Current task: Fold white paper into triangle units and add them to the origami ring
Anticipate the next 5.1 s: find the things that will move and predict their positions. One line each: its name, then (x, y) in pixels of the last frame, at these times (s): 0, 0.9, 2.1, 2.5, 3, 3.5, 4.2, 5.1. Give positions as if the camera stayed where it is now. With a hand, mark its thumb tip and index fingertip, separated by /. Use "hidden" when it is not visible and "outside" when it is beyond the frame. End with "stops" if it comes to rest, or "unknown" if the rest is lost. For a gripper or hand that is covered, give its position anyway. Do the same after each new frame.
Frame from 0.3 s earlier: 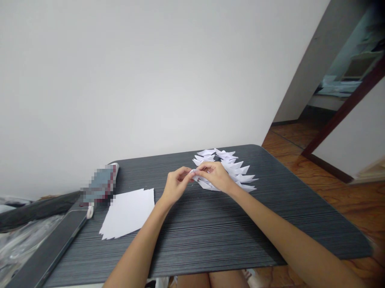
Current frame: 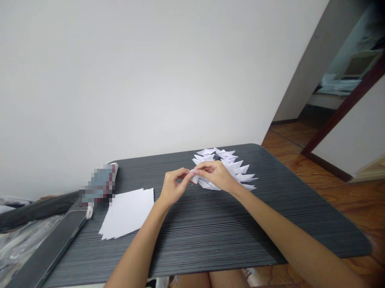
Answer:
folded white paper boat: (194, 174) (195, 173) (194, 175) (196, 174) (192, 178) (194, 181) (198, 183) (197, 176)
left hand: (194, 174)/(195, 179) (191, 170)/(193, 167) (196, 173)/(196, 174) (194, 173)/(198, 173) (191, 172)/(192, 175) (190, 175)/(191, 173) (190, 179)/(192, 175) (197, 175)/(196, 175)
right hand: (194, 173)/(192, 174) (198, 168)/(196, 165) (195, 172)/(193, 170) (197, 171)/(198, 173) (194, 176)/(194, 175) (195, 176)/(191, 169) (197, 177)/(192, 173) (197, 174)/(196, 174)

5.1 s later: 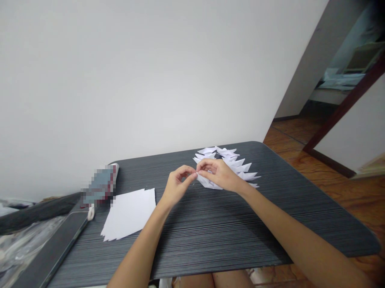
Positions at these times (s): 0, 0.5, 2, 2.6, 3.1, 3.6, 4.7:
left hand: (198, 175)/(197, 175) (194, 174)/(197, 178) (193, 174)/(196, 176) (192, 174)/(195, 176) (193, 174)/(196, 177) (192, 174)/(195, 177) (188, 173)/(192, 174)

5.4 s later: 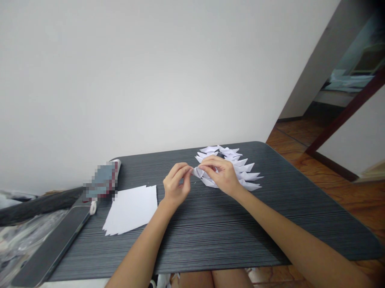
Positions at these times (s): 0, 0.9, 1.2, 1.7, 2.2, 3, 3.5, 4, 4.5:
folded white paper boat: (197, 172) (195, 167) (195, 164) (197, 162) (196, 163) (198, 164) (201, 168) (203, 165) (200, 169)
left hand: (189, 171)/(194, 172) (192, 172)/(195, 164) (197, 170)/(196, 163) (195, 169)/(194, 158) (188, 164)/(194, 159) (196, 167)/(195, 164) (200, 174)/(204, 167) (195, 174)/(203, 165) (196, 169)/(198, 166)
right hand: (201, 167)/(198, 170) (200, 170)/(197, 168) (200, 171)/(197, 167) (199, 170)/(197, 153) (199, 169)/(196, 156) (199, 167)/(199, 171) (200, 166)/(203, 171) (197, 177)/(198, 173) (201, 178)/(199, 180)

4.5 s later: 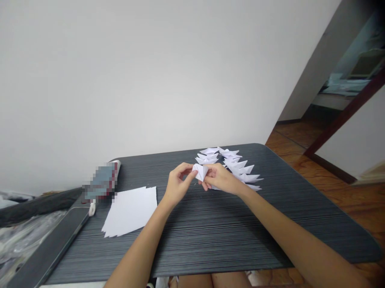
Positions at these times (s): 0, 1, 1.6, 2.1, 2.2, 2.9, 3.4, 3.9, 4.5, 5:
folded white paper boat: (200, 171) (198, 173) (200, 177) (201, 178) (200, 178) (200, 178) (201, 178) (203, 184) (206, 186) (203, 188)
left hand: (197, 171)/(199, 168) (199, 176)/(200, 172) (198, 175)/(199, 175) (198, 174)/(198, 176) (198, 174)/(198, 176) (198, 174)/(197, 176) (195, 172)/(195, 174) (199, 176)/(199, 178) (201, 178)/(201, 180) (201, 178)/(202, 180)
right hand: (201, 179)/(200, 181) (200, 174)/(196, 177) (200, 175)/(196, 179) (201, 175)/(197, 178) (201, 175)/(198, 178) (201, 173)/(199, 175) (205, 170)/(200, 171) (203, 180)/(201, 178) (206, 182)/(205, 181) (203, 184)/(205, 182)

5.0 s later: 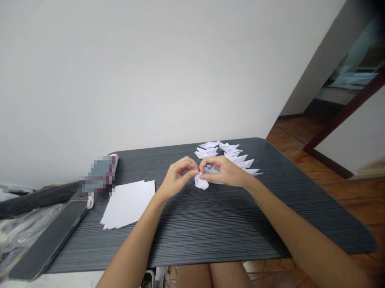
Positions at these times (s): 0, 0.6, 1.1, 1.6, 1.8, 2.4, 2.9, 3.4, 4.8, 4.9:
folded white paper boat: (202, 182) (200, 176) (196, 168) (194, 168) (194, 167) (195, 160) (198, 163) (200, 168) (195, 161) (195, 160)
left hand: (200, 171)/(200, 174) (197, 168)/(198, 170) (189, 164)/(191, 165) (188, 163)/(191, 164) (188, 164)/(191, 164) (184, 159)/(187, 159) (197, 170)/(200, 158) (196, 170)/(193, 167) (196, 170)/(199, 166) (196, 170)/(200, 165)
right hand: (201, 178)/(203, 176) (205, 174)/(206, 173) (205, 166)/(198, 164) (198, 180)/(197, 171) (198, 173)/(197, 174) (205, 164)/(201, 163) (206, 165)/(203, 166) (205, 173)/(204, 172) (202, 169)/(199, 170) (203, 168)/(201, 169)

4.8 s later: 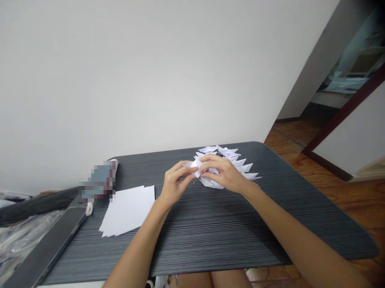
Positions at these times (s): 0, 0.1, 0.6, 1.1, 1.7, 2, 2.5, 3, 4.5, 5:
folded white paper boat: (195, 166) (195, 166) (194, 164) (196, 164) (198, 166) (199, 169) (198, 178) (200, 182) stops
left hand: (196, 176)/(199, 171) (196, 175)/(200, 170) (195, 174)/(200, 170) (196, 173)/(200, 173) (195, 172)/(194, 173) (196, 172)/(196, 175) (201, 177)/(198, 183) (205, 188)/(199, 190) (209, 188)/(206, 190) (203, 182)/(202, 188)
right hand: (202, 175)/(199, 175) (203, 173)/(201, 174) (202, 172)/(199, 172) (201, 171)/(201, 174) (200, 171)/(204, 169) (201, 173)/(208, 172) (203, 180)/(206, 182) (203, 187)/(209, 186) (203, 184)/(205, 184) (203, 178)/(207, 183)

